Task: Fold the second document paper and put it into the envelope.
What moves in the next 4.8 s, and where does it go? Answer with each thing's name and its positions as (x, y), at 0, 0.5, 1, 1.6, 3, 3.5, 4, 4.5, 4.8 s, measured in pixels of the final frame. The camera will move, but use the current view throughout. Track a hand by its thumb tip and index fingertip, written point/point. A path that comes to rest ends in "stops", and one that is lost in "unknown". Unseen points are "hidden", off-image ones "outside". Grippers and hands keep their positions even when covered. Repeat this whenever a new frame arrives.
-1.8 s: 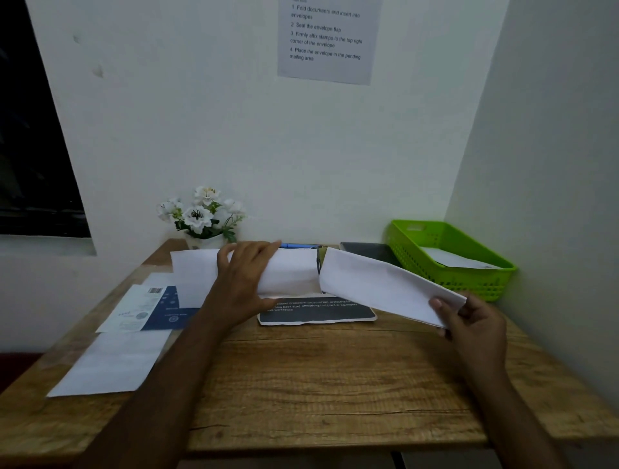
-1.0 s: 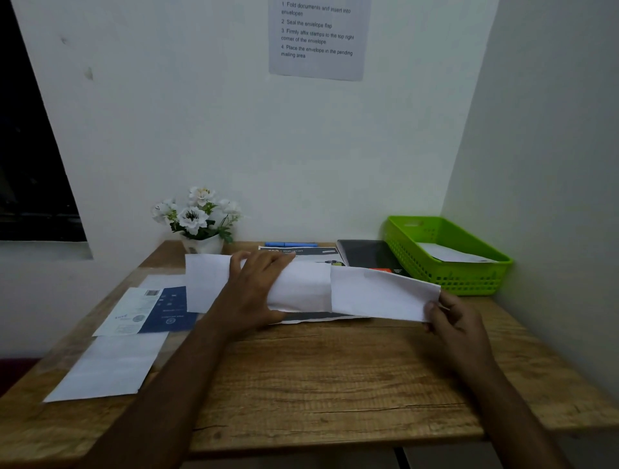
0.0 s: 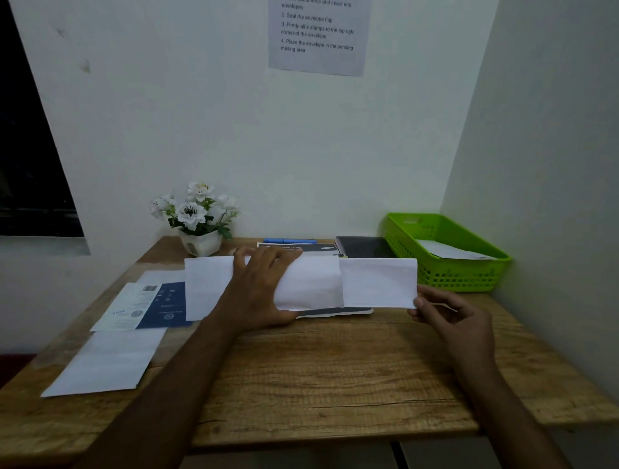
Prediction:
white envelope: (264, 285) (280, 289) (294, 296) (300, 298) (337, 298) (333, 278) (354, 290) (333, 317) (338, 329)
folded white paper: (363, 282) (373, 287) (378, 295) hidden hidden hidden hidden hidden hidden
left hand: (301, 311)/(297, 253) (316, 318)/(311, 258) (328, 328)/(325, 265) (333, 331)/(330, 262) (361, 332)/(354, 264) (381, 326)/(388, 340) (323, 338)/(329, 329) (269, 339)/(277, 327) (263, 333)/(273, 315)
right hand: (416, 304)/(418, 286) (406, 309)/(408, 287) (394, 311)/(385, 295) (403, 301)/(393, 293) (386, 325)/(398, 325) (372, 332)/(382, 333) (396, 293)/(394, 280) (412, 294)/(417, 291) (415, 320)/(421, 309)

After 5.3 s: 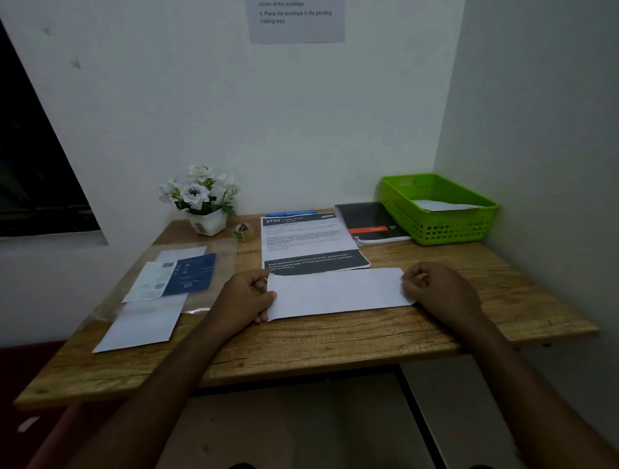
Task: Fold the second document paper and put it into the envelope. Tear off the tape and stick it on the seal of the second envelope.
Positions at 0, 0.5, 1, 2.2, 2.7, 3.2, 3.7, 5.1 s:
white envelope: (339, 292) (341, 308) (341, 309) (337, 312) stops
small green stamp: (243, 229) (243, 229) (243, 229) (243, 229) (243, 229) (241, 230) (241, 229) (287, 241)
small tape roll: (243, 233) (243, 233) (243, 233) (243, 233) (243, 233) (243, 233) (235, 244) (245, 244)
left hand: (273, 294)/(273, 270) (275, 295)/(275, 288) (268, 293)/(270, 287) (264, 277)/(268, 275) (250, 250)/(251, 248) (241, 249)/(242, 250) (242, 247)/(223, 224) (252, 253)/(242, 231)
right hand: (402, 283)/(404, 280) (401, 296)/(405, 293) (404, 289)/(414, 296) (348, 260)/(353, 264) (264, 241)/(267, 245) (248, 232)/(244, 231) (247, 240)/(248, 241) (294, 236)/(289, 234)

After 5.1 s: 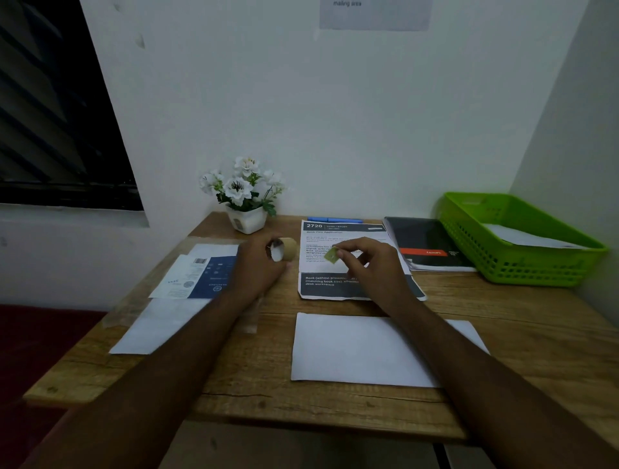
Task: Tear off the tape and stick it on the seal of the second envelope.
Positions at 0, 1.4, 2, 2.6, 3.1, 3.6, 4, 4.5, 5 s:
small green stamp: (332, 255) (332, 256) (329, 257) (394, 286) (459, 307) (474, 308) (469, 322) (465, 314) (458, 314)
small tape roll: (283, 250) hidden (290, 234) stops
left hand: (290, 262)/(282, 236) (303, 207)/(284, 220) (322, 263)/(316, 251) (380, 284)/(385, 289) (438, 296)/(449, 304) (449, 294)/(462, 283) (452, 307)/(463, 287) (450, 300)/(456, 283) (449, 299)/(455, 284)
right hand: (340, 251)/(335, 247) (337, 251)/(333, 248) (337, 251)/(331, 246) (402, 273)/(400, 267) (468, 300)/(461, 290) (478, 313)/(476, 302) (476, 323)/(468, 317) (465, 315)/(464, 308) (462, 323)/(459, 310)

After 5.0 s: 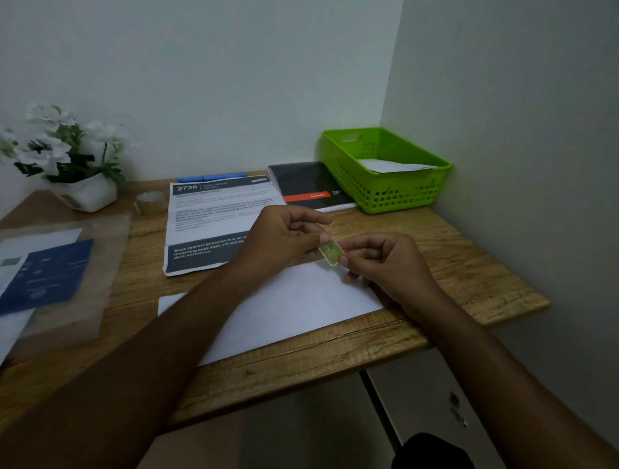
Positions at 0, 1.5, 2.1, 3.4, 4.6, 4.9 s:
white envelope: (276, 312) (276, 312) (274, 307) (268, 304) (255, 285) (281, 250)
small green stamp: (332, 252) (344, 256) (342, 256) (337, 256) (353, 250) (373, 218)
left hand: (325, 239)/(330, 223) (331, 251)/(334, 249) (331, 243)/(339, 247) (340, 239)/(337, 245) (326, 225)/(327, 247) (357, 283)/(355, 305)
right hand: (340, 260)/(336, 247) (346, 250)/(350, 251) (343, 250)/(347, 251) (334, 260)/(338, 259) (352, 239)/(345, 242) (376, 208)/(368, 205)

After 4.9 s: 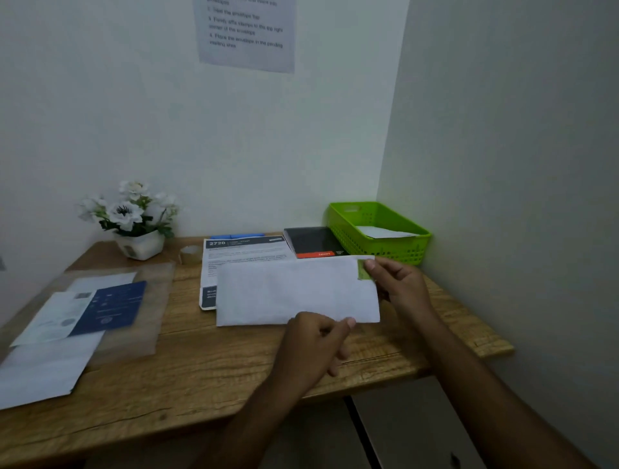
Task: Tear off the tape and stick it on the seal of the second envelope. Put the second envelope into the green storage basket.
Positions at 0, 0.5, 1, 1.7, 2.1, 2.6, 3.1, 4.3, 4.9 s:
white envelope: (296, 291) (346, 207) (394, 212) (388, 228) stops
printed document with dark bands: (249, 256) (249, 256) (249, 256) (249, 256) (249, 256) (249, 256) (252, 264) (255, 316) (266, 315)
small green stamp: (366, 270) (397, 239) (431, 229) (409, 230) (406, 230) (406, 230) hidden hidden hidden
left hand: (352, 316)/(351, 335) (354, 256)/(342, 235) (387, 236)/(386, 231) (387, 233)/(381, 239) (378, 236)/(371, 231) (343, 255)/(343, 254) (246, 278)/(244, 268) (234, 364)/(235, 350) (214, 278)/(204, 283)
right hand: (367, 262)/(362, 260) (400, 238)/(397, 236) (438, 230)/(428, 231) (417, 230)/(412, 236) (410, 239)/(408, 247) (357, 246)/(357, 256) (269, 296)/(270, 280) (289, 371)/(276, 351) (287, 286)/(286, 282)

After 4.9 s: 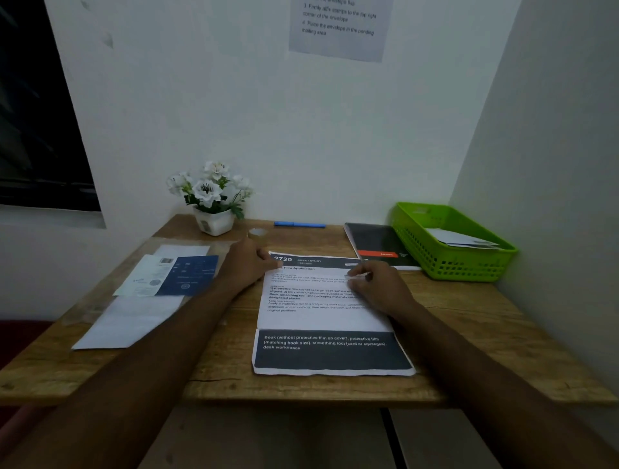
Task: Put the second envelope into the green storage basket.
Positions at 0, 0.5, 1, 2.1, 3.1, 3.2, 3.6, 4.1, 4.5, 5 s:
printed document with dark bands: (324, 308) (322, 308) (319, 315) (322, 318) (329, 328) (332, 325) (325, 301) (322, 297) (321, 301) (323, 304)
left hand: (280, 264)/(271, 267) (284, 270)/(272, 263) (284, 271)/(272, 257) (264, 271)/(281, 272) (288, 296)/(279, 278) (287, 292)/(276, 278) (284, 276)/(285, 243) (278, 280)/(281, 268) (258, 272)/(280, 271) (288, 293)/(287, 274)
right hand: (349, 283)/(348, 278) (344, 276)/(353, 267) (343, 282)/(351, 263) (375, 276)/(349, 279) (339, 296)/(351, 280) (339, 292)/(353, 279) (345, 271)/(359, 265) (352, 278)/(356, 273) (362, 281)/(348, 277) (370, 297)/(345, 285)

